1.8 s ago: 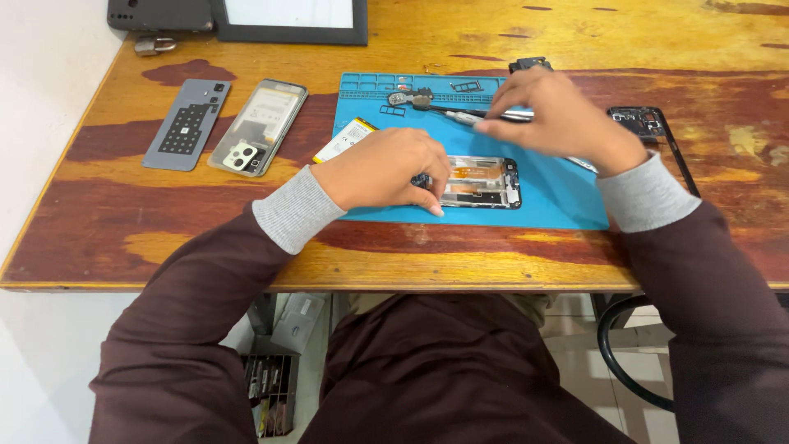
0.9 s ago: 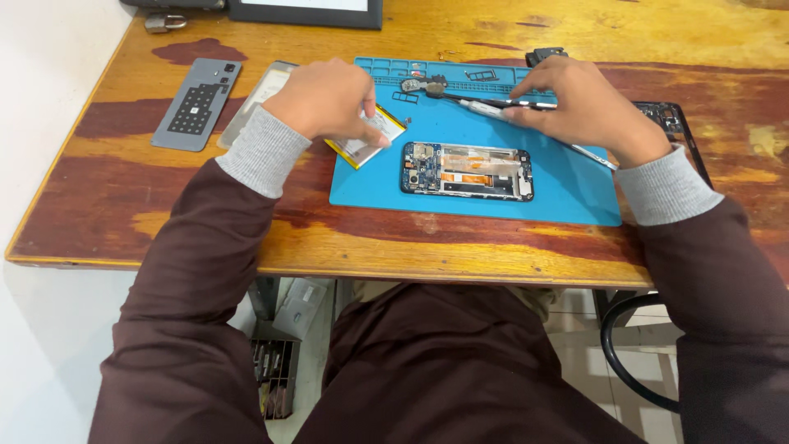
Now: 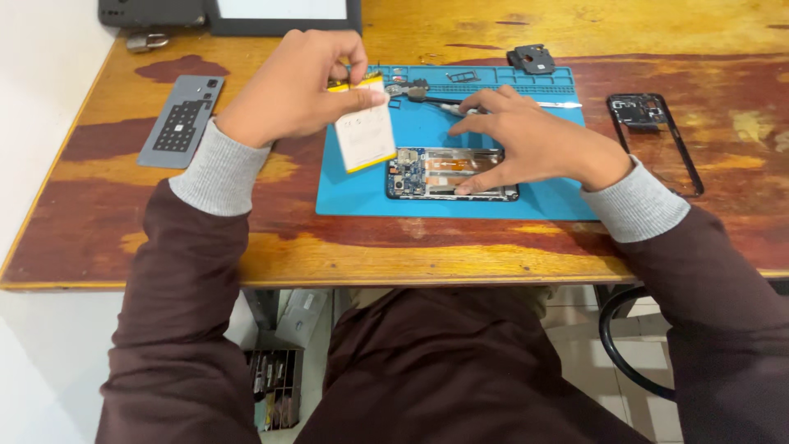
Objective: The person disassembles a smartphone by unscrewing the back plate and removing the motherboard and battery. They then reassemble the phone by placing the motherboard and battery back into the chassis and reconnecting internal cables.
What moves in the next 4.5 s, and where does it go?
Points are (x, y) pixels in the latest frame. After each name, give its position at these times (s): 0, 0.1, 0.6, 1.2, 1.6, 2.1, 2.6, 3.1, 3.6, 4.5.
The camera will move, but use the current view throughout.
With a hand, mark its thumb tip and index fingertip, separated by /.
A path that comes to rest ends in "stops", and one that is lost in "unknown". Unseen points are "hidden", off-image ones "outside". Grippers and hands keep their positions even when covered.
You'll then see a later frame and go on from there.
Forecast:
white battery with yellow edges: (364, 123) (391, 112) (431, 109) (482, 86) (483, 90) (468, 145) (470, 166) (471, 179) (471, 178) (465, 173)
left hand: (376, 101)/(342, 83) (392, 84)/(373, 58) (407, 85)/(414, 74) (402, 90)/(388, 65) (439, 209)/(429, 183) (437, 207)/(429, 196) (421, 207)/(402, 164) (423, 126)/(424, 153) (420, 177)/(445, 151) (415, 189)/(440, 154)
right hand: (466, 200)/(455, 133) (464, 197)/(455, 131) (451, 167)/(447, 90) (478, 126)/(485, 54) (481, 132)/(485, 62) (468, 150)/(466, 133) (474, 167)/(457, 149) (493, 194)/(467, 178) (497, 190)/(465, 175) (481, 181)/(449, 152)

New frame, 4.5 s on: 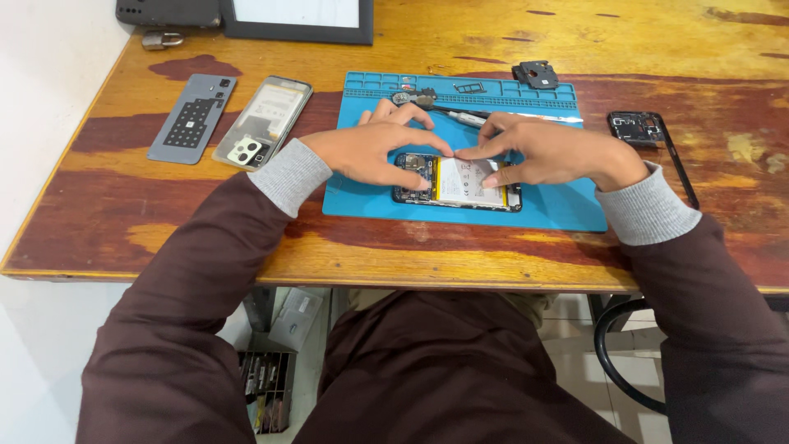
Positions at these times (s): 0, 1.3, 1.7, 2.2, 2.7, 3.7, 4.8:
left hand: (421, 196)/(446, 163) (419, 217)/(406, 158) (417, 217)/(404, 162) (419, 216)/(405, 162) (420, 213)/(407, 159) (421, 206)/(424, 163) (417, 207)/(420, 167)
right hand: (485, 191)/(455, 161) (455, 177)/(434, 161) (469, 168)/(436, 162) (466, 175)/(435, 165) (459, 167)/(439, 164) (561, 69)/(542, 68) (493, 193)/(479, 113)

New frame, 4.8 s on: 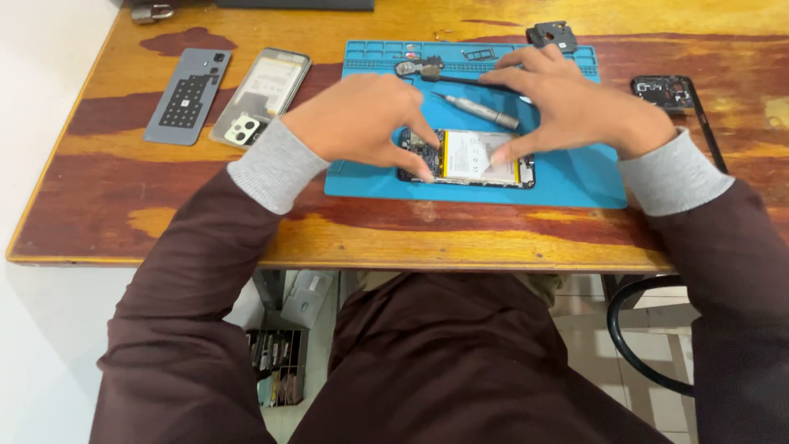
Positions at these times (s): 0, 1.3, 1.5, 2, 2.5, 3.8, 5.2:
black plastic phone midframe: (677, 121) (677, 121) (664, 123) (659, 118) stops
thin black antenna cable: hidden hidden hidden hidden hidden (492, 119) (460, 110)
left hand: (422, 186)/(424, 143) (361, 82)/(350, 60) (363, 86)/(352, 64) (380, 100)/(373, 77) (454, 185)/(467, 138) (466, 111)/(466, 67) (415, 188)/(410, 110)
right hand: (502, 169)/(487, 83) (672, 81)/(682, 77) (668, 78)/(666, 66) (640, 73)/(647, 55) (669, 94)/(684, 88) (503, 114)/(492, 76) (481, 104)/(481, 99)

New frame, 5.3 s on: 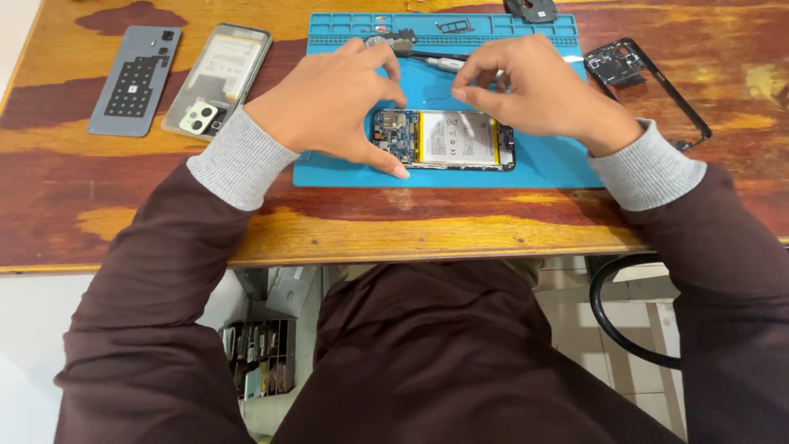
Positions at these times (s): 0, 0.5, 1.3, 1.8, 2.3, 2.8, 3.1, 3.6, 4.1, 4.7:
white battery with yellow edges: (459, 138) (459, 134) (451, 136) (458, 102) (457, 117) (455, 132) (463, 131) (460, 134) (464, 138) (464, 141)
open smartphone chassis with motherboard: (444, 139) (443, 131) (439, 138) (444, 88) (443, 96) (442, 107) (449, 105) (446, 108) (449, 111) (450, 113)
thin black antenna cable: (440, 99) (456, 121) (438, 106) hidden hidden hidden hidden hidden hidden (506, 120)
left hand: (396, 178)/(392, 103) (390, 163)/(386, 91) (402, 183)/(380, 109) (405, 101)/(396, 70) (447, 76)/(442, 50) (457, 91)/(449, 55) (461, 96)/(456, 50) (448, 68)/(452, 30) (455, 77)/(454, 27) (456, 79)/(453, 30)
right hand: (461, 95)/(461, 88) (453, 104)/(455, 98) (460, 98)/(465, 92) (474, 53)/(482, 53) (486, 38)/(485, 47) (491, 25)/(492, 33) (486, 37)/(482, 42) (481, 40)/(479, 47) (481, 42)/(477, 49) (496, 34)/(490, 42)

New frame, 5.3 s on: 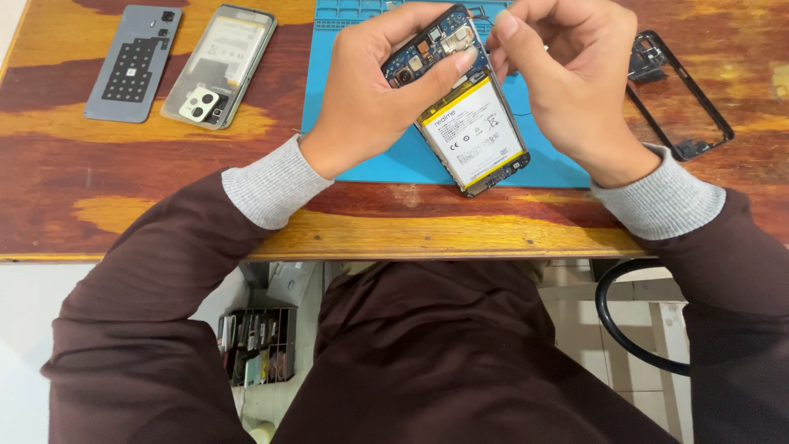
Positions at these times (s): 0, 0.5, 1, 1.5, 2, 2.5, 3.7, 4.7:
left hand: (464, 64)/(465, 17) (452, 45)/(464, 24) (456, 41)/(458, 28) (450, 40)/(461, 24) (451, 40)/(462, 19) (455, 39)/(466, 20) (455, 40)/(464, 19) (448, 32)/(457, 19)
right hand: (504, 21)/(497, 35) (500, 26)/(496, 35) (486, 44)/(488, 44) (475, 35)/(478, 30) (483, 30)/(492, 35) (485, 26)/(490, 34) (484, 24)/(492, 38) (483, 24)/(498, 38)

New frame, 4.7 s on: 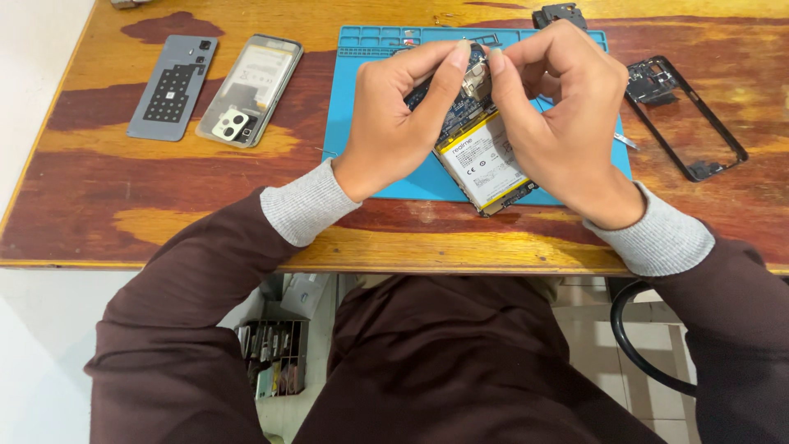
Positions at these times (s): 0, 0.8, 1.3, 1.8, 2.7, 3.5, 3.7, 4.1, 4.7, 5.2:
thin black antenna cable: hidden hidden hidden hidden (537, 161) (539, 164) (543, 166) (547, 167) (552, 169) (549, 173)
left hand: (463, 64)/(472, 51) (467, 66)/(476, 53) (472, 71)/(482, 56) (471, 69)/(478, 56) (471, 69)/(479, 54) (474, 68)/(484, 52) (475, 67)/(486, 47) (473, 68)/(481, 48) (471, 58)/(472, 38) (482, 76)/(476, 69)
right hand: (496, 57)/(509, 69) (499, 58)/(513, 72) (497, 62)/(511, 79) (495, 63)/(507, 76) (492, 66)/(496, 76) (494, 62)/(496, 66) (503, 69)/(504, 67) (497, 71)/(496, 64) (506, 63)/(509, 48) (501, 65)/(503, 57)

